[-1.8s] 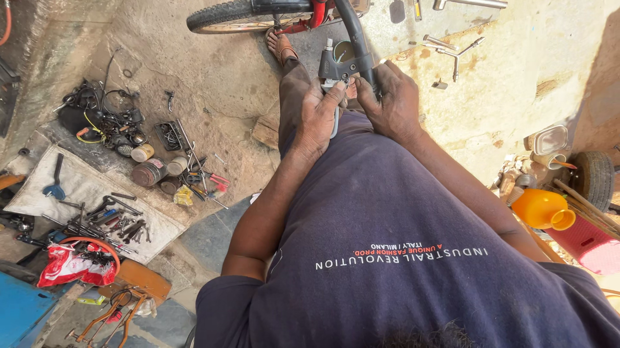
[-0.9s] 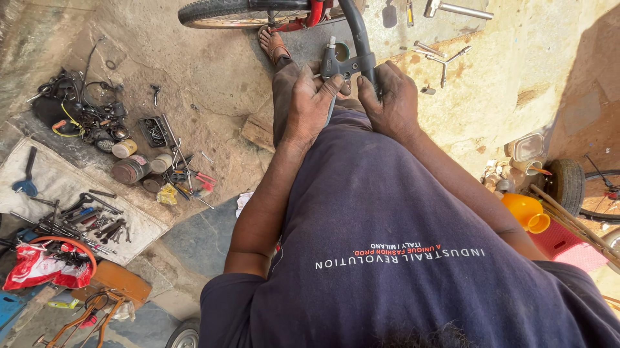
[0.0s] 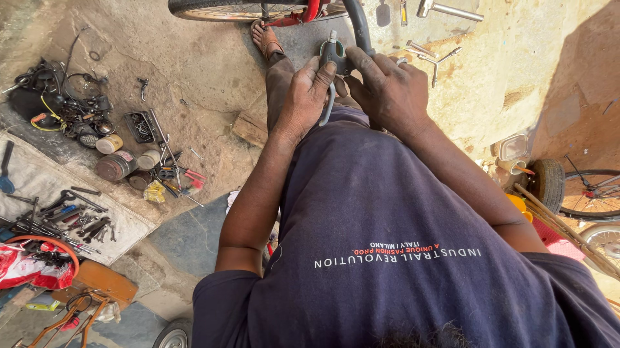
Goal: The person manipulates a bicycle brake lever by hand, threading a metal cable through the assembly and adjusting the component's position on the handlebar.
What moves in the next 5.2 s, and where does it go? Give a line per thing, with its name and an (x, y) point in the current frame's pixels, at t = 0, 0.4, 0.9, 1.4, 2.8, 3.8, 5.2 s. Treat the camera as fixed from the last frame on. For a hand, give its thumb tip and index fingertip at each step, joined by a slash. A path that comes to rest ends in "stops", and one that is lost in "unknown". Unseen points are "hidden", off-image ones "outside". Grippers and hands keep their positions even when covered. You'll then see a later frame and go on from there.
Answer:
black and silver brake lever: (332, 64) (333, 65) (333, 62) (329, 64) (327, 60) (425, 12) (425, 12)
small metal bolt: hidden hidden hidden hidden hidden (391, 121) (466, 18)
left hand: (332, 60)/(342, 62) (335, 63)/(345, 68) (344, 85)/(350, 81) (340, 79)/(347, 79) (325, 59)/(337, 78) (305, 78)/(304, 62) (346, 59)/(342, 43)
right hand: (346, 80)/(352, 47) (350, 78)/(360, 49) (411, 80)/(410, 59) (413, 64)/(404, 56) (341, 77)/(347, 55) (400, 98)/(402, 73) (462, 29)/(465, 16)

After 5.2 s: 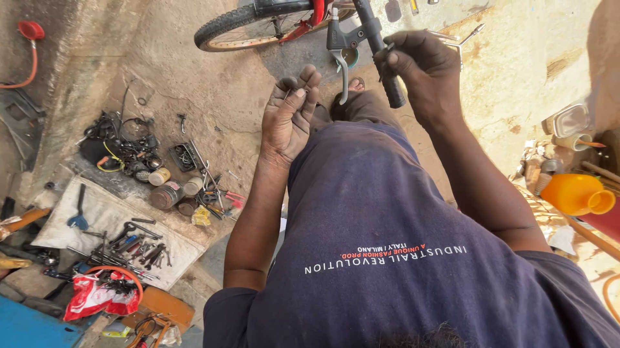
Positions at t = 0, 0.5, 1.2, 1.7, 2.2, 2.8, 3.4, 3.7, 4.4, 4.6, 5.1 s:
black and silver brake lever: (337, 46) (337, 46) (308, 72) (295, 72) (299, 67) (304, 66) (308, 63) (310, 61) (309, 64) (312, 59) (305, 58)
small metal bolt: (388, 47) (378, 46) (343, 71) (337, 67) (340, 57) (341, 55) (342, 53) (353, 51) hidden hidden hidden
left hand: (301, 92)/(295, 79) (328, 89)/(330, 80) (338, 68)/(345, 66) (331, 70)/(339, 64) (335, 66)/(342, 61) (345, 64)/(351, 55) (348, 62)/(351, 52) (348, 61)/(352, 51) (353, 63)/(357, 50) (357, 58)/(361, 44) (350, 56)/(355, 44)
right hand: (387, 57)/(387, 45) (367, 42)/(362, 40) (340, 66)/(333, 62) (336, 60)/(329, 60) (336, 49)/(329, 53) (334, 61)/(335, 53) (341, 57)/(342, 51) (343, 54)/(338, 50) (343, 58)/(335, 46) (346, 53)/(335, 40) (348, 48)/(333, 53)

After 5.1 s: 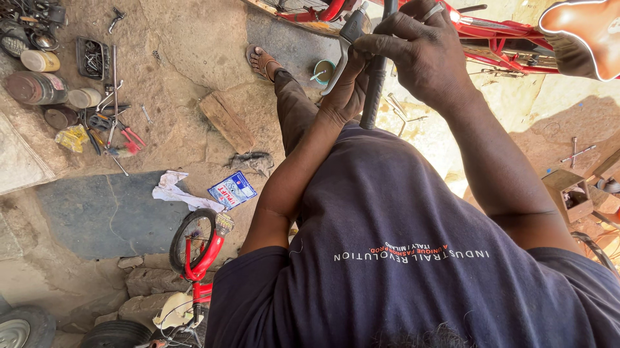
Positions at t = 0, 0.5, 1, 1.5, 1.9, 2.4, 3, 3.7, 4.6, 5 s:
black and silver brake lever: (351, 33) (355, 35) (353, 35) (354, 33) (352, 29) (350, 31) (339, 35) (333, 39) (381, 12) (434, 22)
left hand: (359, 55)/(367, 46) (361, 54)/(371, 43) (361, 54)/(371, 43) (362, 54)/(370, 43) (362, 54)/(371, 44) (362, 51)/(368, 41) (352, 53)/(357, 45) (338, 54)/(343, 43) (352, 33)/(377, 26) (406, 28)/(411, 38)
right hand: (380, 46)/(365, 43) (379, 50)/(377, 35) (369, 44)/(366, 30) (384, 51)/(370, 48) (379, 49)/(365, 38) (384, 36)/(369, 41) (363, 59)/(358, 41) (356, 56)/(356, 30) (421, 71)/(434, 19) (459, 76)/(477, 50)

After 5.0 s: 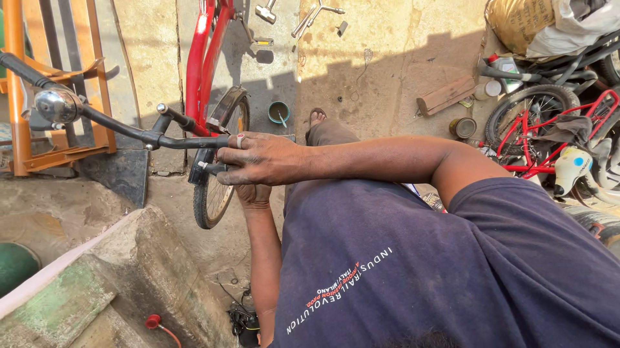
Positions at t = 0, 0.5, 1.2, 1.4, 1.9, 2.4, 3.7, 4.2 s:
black and silver brake lever: (219, 169) (216, 158) (253, 142) (251, 142) (251, 147) (257, 143) (263, 145) (256, 144)
left hand: (233, 158)/(243, 142) (235, 149)/(249, 135) (258, 136)/(265, 132) (259, 138)/(266, 130) (260, 138)/(271, 131) (264, 136)/(280, 129) (271, 136)/(280, 131) (252, 134)/(271, 126)
right hand: (245, 176)/(222, 178) (248, 163)/(221, 158) (272, 153)/(257, 135) (266, 150)/(263, 136) (263, 146)/(256, 138) (276, 150)/(257, 131) (269, 139)/(278, 136) (268, 138)/(275, 131)

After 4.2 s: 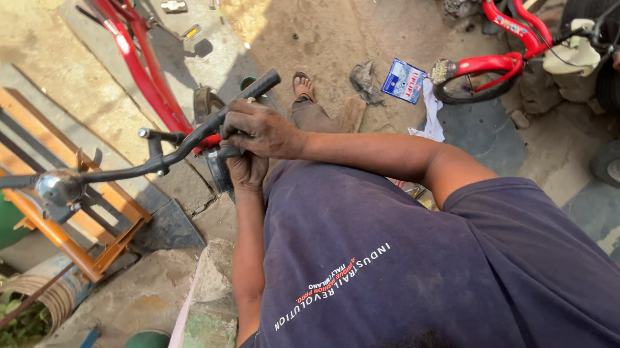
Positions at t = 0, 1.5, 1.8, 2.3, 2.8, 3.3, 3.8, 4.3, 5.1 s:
left hand: (224, 142)/(235, 120) (222, 144)/(230, 124) (224, 139)/(235, 121) (207, 155)/(221, 132) (195, 158)/(223, 135) (202, 157)/(226, 136) (203, 153)/(229, 137) (202, 153)/(234, 139) (204, 153)/(237, 137)
right hand: (231, 144)/(232, 133) (232, 145)/(235, 128) (227, 148)/(231, 129) (230, 144)/(231, 126) (232, 152)/(227, 130) (237, 148)/(237, 137) (237, 137)/(241, 131) (232, 144)/(244, 133) (232, 146)/(239, 133)

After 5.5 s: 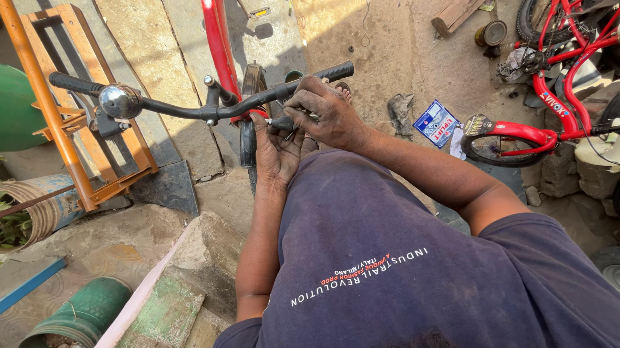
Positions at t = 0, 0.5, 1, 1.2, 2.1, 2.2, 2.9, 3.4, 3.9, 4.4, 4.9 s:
black and silver brake lever: (284, 124) (292, 120) (286, 120) (285, 120) (292, 120) (291, 122) (294, 119) (294, 120) (315, 114) (337, 97) (337, 79)
left hand: (251, 118)/(284, 116) (253, 117)/(285, 108) (254, 118)/(289, 109) (292, 132)/(308, 118) (325, 137)/(331, 128) (319, 140)/(329, 131) (329, 109)/(324, 98) (292, 129)/(298, 116) (308, 112)/(318, 107) (339, 88)/(342, 85) (332, 95)/(341, 70)
right hand: (287, 115)/(290, 109) (294, 110)/(287, 97) (295, 109)/(278, 94) (291, 113)/(281, 102) (323, 86)/(320, 81) (318, 94)/(314, 85) (304, 104)/(302, 95) (309, 111)/(302, 113) (334, 103)/(328, 112) (348, 90)/(342, 91) (347, 69)/(346, 67)

